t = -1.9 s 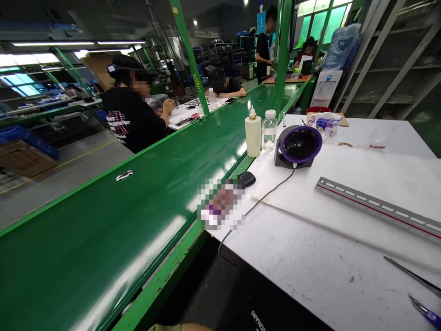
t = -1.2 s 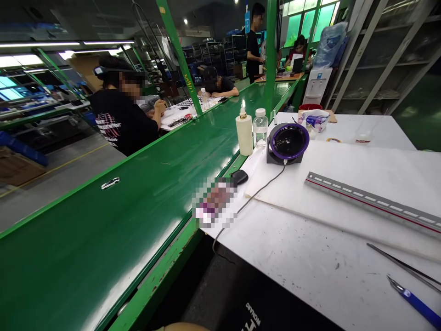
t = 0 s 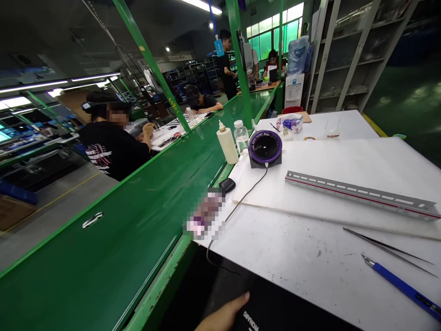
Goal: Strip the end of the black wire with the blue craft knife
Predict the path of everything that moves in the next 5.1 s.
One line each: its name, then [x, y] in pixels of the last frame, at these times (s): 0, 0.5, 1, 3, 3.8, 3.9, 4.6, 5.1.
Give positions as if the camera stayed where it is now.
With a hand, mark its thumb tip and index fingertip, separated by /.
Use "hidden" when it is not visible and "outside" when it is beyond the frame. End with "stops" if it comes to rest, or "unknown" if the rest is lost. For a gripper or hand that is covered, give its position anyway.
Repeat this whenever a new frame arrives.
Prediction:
blue craft knife: [404, 287] [404, 287] [404, 287] [391, 280] [300, 288] [298, 285] [281, 289] [280, 290]
flat black wire: hidden outside [266, 283] hidden [267, 320] [262, 327] [259, 330] [263, 327]
left hand: [248, 294]/[261, 303] outside/[308, 322] [259, 271]/[279, 267] unknown

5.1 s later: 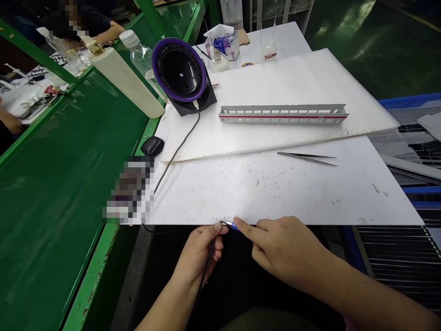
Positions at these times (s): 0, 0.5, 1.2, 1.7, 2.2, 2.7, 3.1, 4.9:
left hand: [224, 222]/[226, 230] [225, 223]/[226, 230] [223, 222]/[226, 232] [224, 223]/[226, 231] [224, 224]/[226, 231] [223, 222]/[225, 230] [224, 224]/[226, 230] [211, 248]/[216, 247]

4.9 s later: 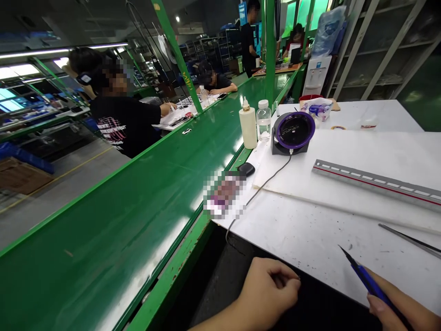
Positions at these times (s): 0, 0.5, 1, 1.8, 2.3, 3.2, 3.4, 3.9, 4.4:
blue craft knife: hidden [334, 289] [332, 286] [323, 282] [323, 281] [324, 280] [321, 278] [313, 270] [315, 271]
flat black wire: hidden hidden hidden [276, 314] [278, 314] [276, 315] [279, 309] [283, 302] [287, 302]
left hand: [299, 283]/[299, 285] [299, 276]/[298, 288] [303, 268]/[303, 281] [302, 268]/[304, 280] [302, 268]/[306, 279] [302, 269]/[305, 281] [302, 265]/[303, 277] [306, 263]/[303, 275] [308, 263]/[302, 278]

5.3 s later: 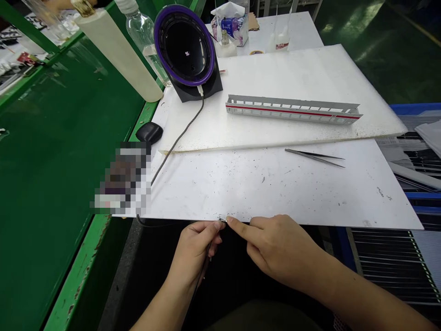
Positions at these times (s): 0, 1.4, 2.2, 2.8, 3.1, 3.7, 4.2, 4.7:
left hand: [222, 219]/[221, 236] [223, 221]/[224, 227] [222, 221]/[222, 226] [222, 220]/[222, 227] [224, 220]/[223, 227] [222, 221]/[222, 227] [223, 219]/[224, 224] [222, 219]/[225, 223]

